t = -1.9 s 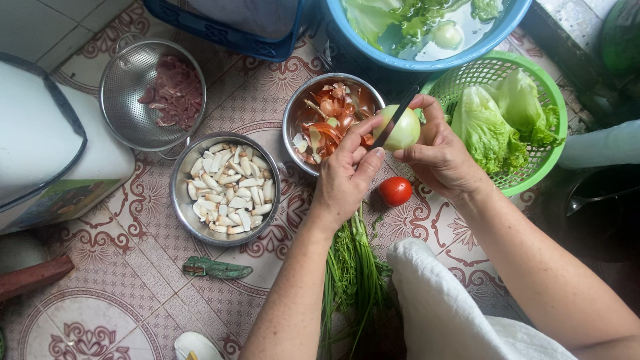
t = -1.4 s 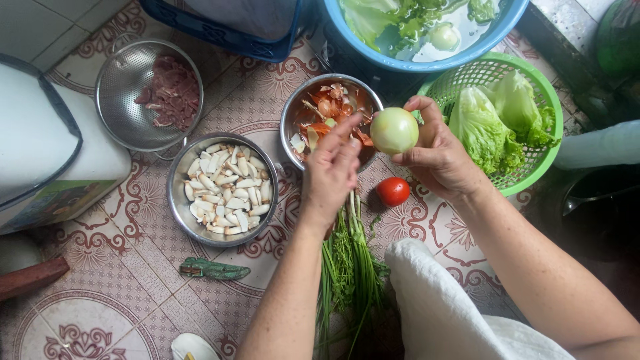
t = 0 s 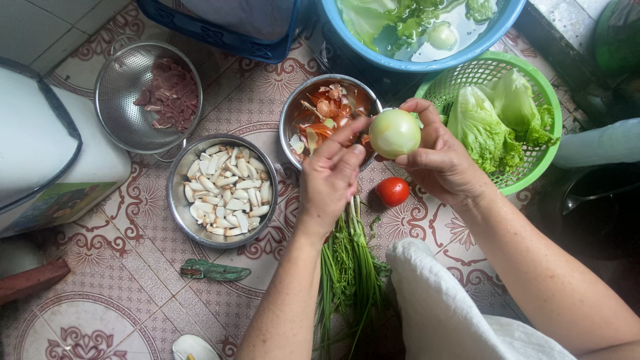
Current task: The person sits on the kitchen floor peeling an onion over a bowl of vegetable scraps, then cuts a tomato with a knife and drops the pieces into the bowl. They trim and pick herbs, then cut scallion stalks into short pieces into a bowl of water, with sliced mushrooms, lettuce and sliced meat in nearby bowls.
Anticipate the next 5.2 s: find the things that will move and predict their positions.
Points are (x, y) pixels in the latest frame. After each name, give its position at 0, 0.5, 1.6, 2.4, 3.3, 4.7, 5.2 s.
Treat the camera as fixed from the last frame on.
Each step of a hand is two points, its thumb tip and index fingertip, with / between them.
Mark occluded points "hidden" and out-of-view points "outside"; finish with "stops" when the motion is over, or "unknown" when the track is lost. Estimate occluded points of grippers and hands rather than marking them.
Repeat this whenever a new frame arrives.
small kitchen knife: (364, 130) (378, 130) (359, 122) (356, 126) (336, 118) (352, 122) (353, 121)
peeled onion: (395, 133) (398, 134) (408, 129) (413, 140) (403, 150) (391, 136) (388, 135)
left hand: (362, 151)/(362, 121) (370, 152)/(375, 123) (359, 148)/(350, 134) (367, 147)/(368, 121) (340, 138)/(337, 120) (350, 144)/(335, 120) (354, 149)/(353, 130)
right hand: (403, 161)/(406, 107) (403, 159)/(406, 103) (433, 116)/(396, 117) (430, 116)/(398, 131) (423, 130)/(379, 127) (412, 118)/(384, 122) (408, 121)/(388, 122)

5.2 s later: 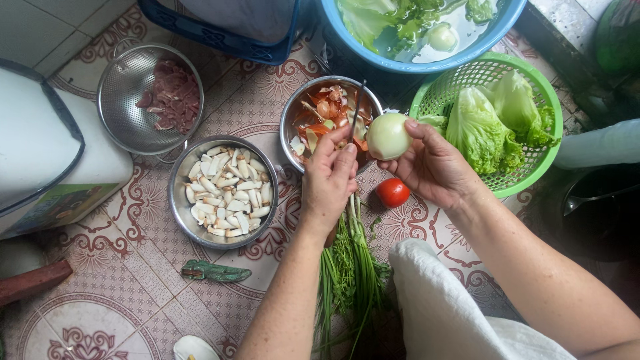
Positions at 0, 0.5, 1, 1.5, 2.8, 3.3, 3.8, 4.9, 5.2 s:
small kitchen knife: (354, 122) (375, 128) (368, 133) (346, 122) (323, 138) (318, 148) (289, 193) (319, 134) (318, 170)
peeled onion: (389, 136) (390, 138) (391, 138) (392, 138) (411, 78) hidden hidden (413, 48) (413, 48)
red tomato: (392, 193) (392, 193) (392, 193) (392, 193) (392, 193) (392, 193) (392, 193) (335, 140) (341, 137)
left hand: (355, 150)/(354, 131) (368, 150)/(371, 126) (365, 152)/(369, 126) (343, 150)/(339, 121) (327, 150)/(323, 143) (320, 165)/(294, 139) (286, 181)/(282, 168) (326, 150)/(327, 146) (330, 150)/(331, 151)
right hand: (409, 122)/(389, 123) (406, 124)/(394, 121) (410, 123)/(394, 119) (404, 148)/(395, 110) (402, 97)/(417, 56) unknown

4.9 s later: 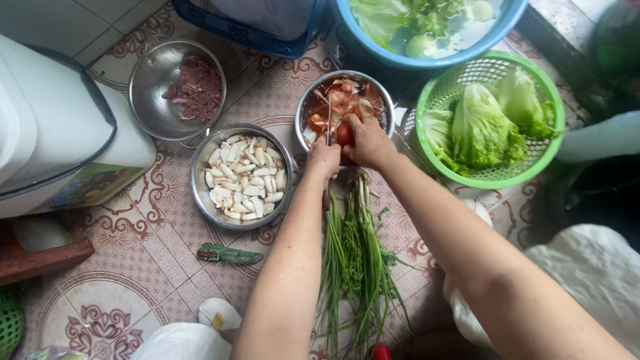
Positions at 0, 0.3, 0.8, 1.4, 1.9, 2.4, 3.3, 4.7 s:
small kitchen knife: (329, 130) (327, 165) (329, 128) (345, 101) (355, 127) (384, 135) (359, 130) (364, 121)
red tomato: (346, 133) (352, 128) (366, 118) (379, 123) (379, 123) (379, 130) (366, 144) (397, 148)
left hand: (336, 146)/(336, 142) (339, 146)/(340, 147) (337, 145)/(343, 149) (348, 131)/(334, 96) (356, 156)/(346, 127) (374, 171)/(355, 136) (345, 153)/(348, 121) (351, 141)/(349, 111)
right hand: (345, 149)/(347, 116) (337, 144)/(345, 110) (381, 92)/(362, 102) (390, 112)/(379, 110) (398, 109)/(376, 109) (406, 111)/(389, 115) (386, 117)/(362, 106) (382, 139)/(379, 114)

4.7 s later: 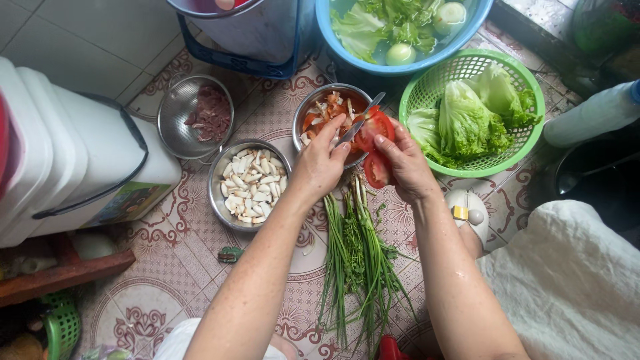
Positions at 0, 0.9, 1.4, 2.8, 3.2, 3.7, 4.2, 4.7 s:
small kitchen knife: (356, 125) (376, 130) (364, 119) (328, 142) (328, 150) (317, 169) (234, 184) (222, 179)
red tomato: (377, 145) (376, 122) (368, 128) (375, 29) (396, 45) outside (224, 113) hidden
left hand: (345, 144)/(342, 117) (362, 162)/(340, 125) (353, 154)/(353, 122) (344, 158)/(315, 134) (340, 171)/(324, 149) (333, 179)/(314, 160) (253, 182)/(235, 180) (239, 187)/(229, 174)
right hand: (374, 140)/(372, 118) (393, 112)/(381, 106) (383, 120)/(367, 119) (391, 10)/outside (398, 54)/(416, 40) outside (239, 99)/(240, 90) (301, 99)/(306, 99)

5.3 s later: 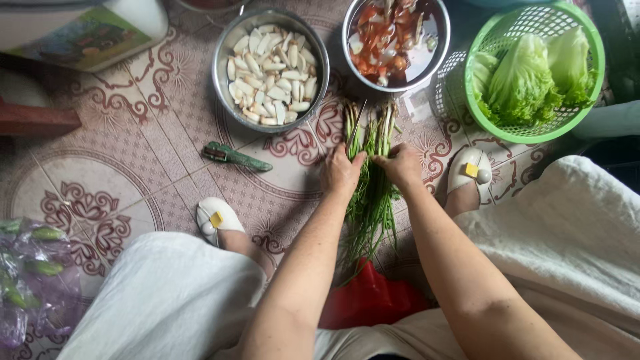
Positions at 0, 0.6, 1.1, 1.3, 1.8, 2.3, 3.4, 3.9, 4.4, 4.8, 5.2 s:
small kitchen knife: (354, 135) (340, 142) (370, 139) (370, 136) (370, 129) (299, 135) (323, 122) (331, 122) (319, 121) stops
bunch of scallions: (376, 178) (371, 185) (387, 185) (399, 184) (407, 179) (406, 179) (396, 180) stops
bunch of cilantro: (368, 185) (360, 189) (370, 183) (373, 175) (371, 161) (320, 180) (359, 169) stops
left hand: (363, 153)/(343, 145) (350, 158)/(339, 151) (380, 159)/(371, 152) (390, 152)/(382, 147) (384, 151)/(356, 145) (304, 153)/(297, 147) (335, 136)/(328, 140) (346, 143)/(339, 135) (337, 127)/(334, 130) (334, 121)/(331, 120) (333, 138)/(331, 131)
right hand: (374, 157)/(391, 154) (363, 160)/(380, 153) (394, 154)/(389, 149) (405, 151)/(402, 146) (407, 152)/(402, 153) (405, 142)/(399, 144) (350, 133)/(347, 124) (349, 131)/(341, 125) (346, 139)/(342, 128) (346, 145)/(337, 133) (353, 142)/(347, 126)

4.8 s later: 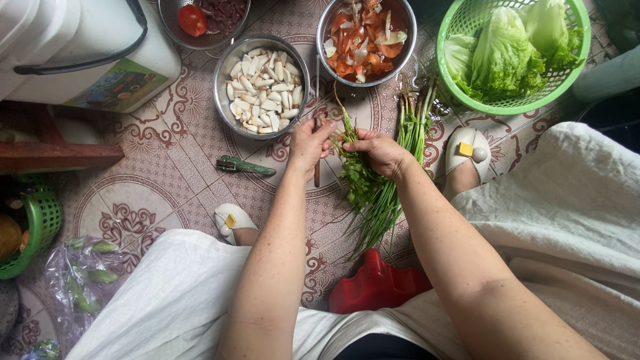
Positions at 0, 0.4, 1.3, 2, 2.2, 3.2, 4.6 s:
small kitchen knife: (318, 120) (320, 123) (326, 121) (313, 122) (316, 123) (272, 138) (327, 124)
bunch of cilantro: (356, 166) (356, 165) (354, 163) (354, 166) (354, 166) (315, 184) (353, 173)
left hand: (334, 124)/(331, 124) (335, 140)/(333, 134) (341, 137)/(339, 134) (333, 128)/(328, 127) (334, 128)/(330, 128) (287, 148)/(288, 145) (343, 138)/(342, 136)
right hand: (348, 145)/(339, 135) (357, 141)/(349, 127) (352, 136)/(347, 128) (345, 148)/(341, 144) (349, 144)/(344, 140) (401, 95)/(395, 96) (351, 143)/(346, 134)

